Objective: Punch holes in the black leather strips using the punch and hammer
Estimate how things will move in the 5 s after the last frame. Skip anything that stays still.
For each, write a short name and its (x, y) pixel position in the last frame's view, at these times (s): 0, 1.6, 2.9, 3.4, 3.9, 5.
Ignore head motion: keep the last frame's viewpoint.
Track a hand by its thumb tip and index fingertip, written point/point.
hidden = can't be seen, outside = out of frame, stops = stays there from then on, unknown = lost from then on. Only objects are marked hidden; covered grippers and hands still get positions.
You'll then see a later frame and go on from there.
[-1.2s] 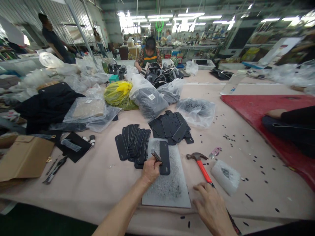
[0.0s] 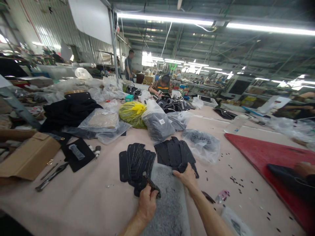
metal hole punch: (152, 184) hidden hidden hidden (137, 140) hidden
stack of black leather strips: (137, 165) (139, 166) (135, 167) (136, 167) (136, 167) (134, 175)

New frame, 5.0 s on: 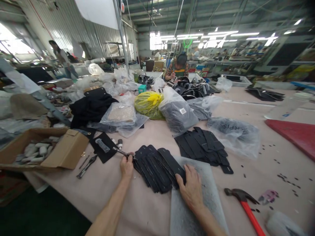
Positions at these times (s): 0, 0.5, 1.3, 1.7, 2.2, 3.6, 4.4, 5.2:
metal hole punch: hidden (122, 159) (148, 151) (151, 155) (149, 161) (199, 176) (202, 178) (206, 181)
black leather strip: hidden hidden hidden hidden (203, 201) (203, 210) (204, 211) (205, 214)
right hand: (181, 173)/(185, 165) (165, 159)/(168, 155) (165, 163)/(168, 162) (178, 168)/(179, 173) (215, 209)/(213, 199) (213, 219)/(211, 201) (213, 219)/(211, 200) (228, 225)/(225, 209)

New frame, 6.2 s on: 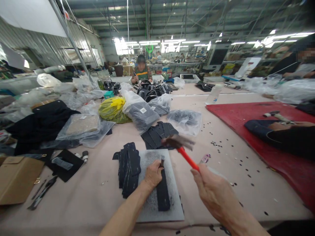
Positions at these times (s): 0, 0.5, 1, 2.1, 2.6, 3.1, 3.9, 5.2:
claw hammer with red and black handle: (199, 172) (199, 170) (202, 177) (199, 183) (199, 183) (199, 183) (199, 183) (229, 177)
metal hole punch: (162, 163) (162, 164) (162, 163) (151, 165) (154, 166) (154, 168) (158, 170) (162, 172)
black leather strip: (163, 189) (163, 189) (163, 189) (163, 186) (160, 165) stops
left hand: (160, 168)/(162, 168) (160, 168)/(162, 168) (160, 168)/(163, 168) (156, 169)/(159, 168) (159, 171)/(161, 169) (159, 173)/(162, 171) (159, 174)/(163, 171) (160, 177)/(162, 178)
right hand: (195, 171)/(199, 178) (193, 167)/(201, 175) (198, 176)/(201, 186) (165, 208)/(166, 183) (164, 183)/(164, 166) (165, 182)/(165, 166) (166, 181)/(165, 166) (209, 178)/(210, 184)

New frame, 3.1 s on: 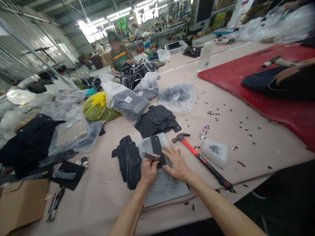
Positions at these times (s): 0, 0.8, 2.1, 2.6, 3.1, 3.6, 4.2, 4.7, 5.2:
claw hammer with red and black handle: (200, 157) (200, 157) (223, 152) (192, 167) (200, 159) (196, 158) stops
metal hole punch: (151, 157) (155, 157) (160, 158) (159, 158) (158, 157) (143, 149) (148, 153) (149, 153) (150, 154)
left hand: (157, 160)/(160, 158) (158, 161)/(161, 157) (159, 163)/(161, 164) (158, 163)/(161, 163) (159, 163)/(161, 161) (149, 153)/(151, 152) (151, 157)/(154, 154) stops
right hand: (165, 166)/(162, 151) (166, 165)/(163, 151) (196, 162)/(201, 167) (189, 166)/(194, 169) (178, 158)/(176, 149) (166, 166)/(161, 158) (165, 167)/(161, 163) (169, 167)/(166, 168) (216, 202)/(222, 210)

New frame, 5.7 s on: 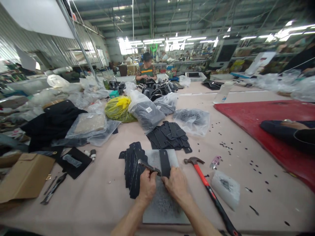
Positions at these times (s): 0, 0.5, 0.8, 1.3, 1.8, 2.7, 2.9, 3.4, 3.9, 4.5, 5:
metal hole punch: (149, 167) (156, 180) (157, 180) (157, 179) (156, 178) (154, 163) (162, 160) (163, 163) (166, 163) (170, 165) (170, 165)
black leather strip: hidden hidden hidden hidden (154, 162) (169, 188) stops
left hand: (156, 172)/(158, 171) (156, 185)/(161, 181) (157, 186)/(160, 184) (157, 187)/(160, 184) (157, 185)/(160, 182) (161, 169)/(162, 168) (166, 166)/(168, 165) (167, 167)/(170, 166) (167, 167)/(171, 166) (169, 169)/(172, 169) (169, 170)/(172, 169)
right hand: (166, 177)/(171, 172) (165, 172)/(170, 169) (163, 164)/(165, 165) (146, 155)/(152, 152) (155, 160)/(154, 156) (176, 194)/(173, 177) (176, 194)/(173, 177) (176, 195)/(173, 176) (176, 195)/(173, 176) (184, 188)/(180, 177) (207, 194)/(207, 193)

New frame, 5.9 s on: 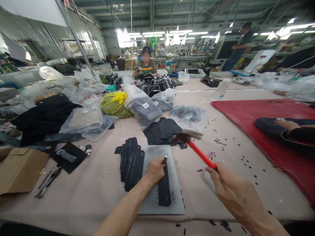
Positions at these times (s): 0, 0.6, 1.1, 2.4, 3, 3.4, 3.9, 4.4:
claw hammer with red and black handle: (216, 169) (210, 195) (210, 198) (204, 173) (205, 181) (199, 187) stops
metal hole punch: (165, 161) (159, 160) (163, 160) (166, 160) (165, 160) (163, 162) (156, 162) (157, 162)
right hand: (207, 173)/(213, 179) (205, 185)/(205, 194) (208, 193)/(207, 203) (204, 173)/(209, 181) (204, 179)/(205, 187) (168, 193)/(167, 175) (168, 181)/(165, 172) (167, 169)/(165, 166)

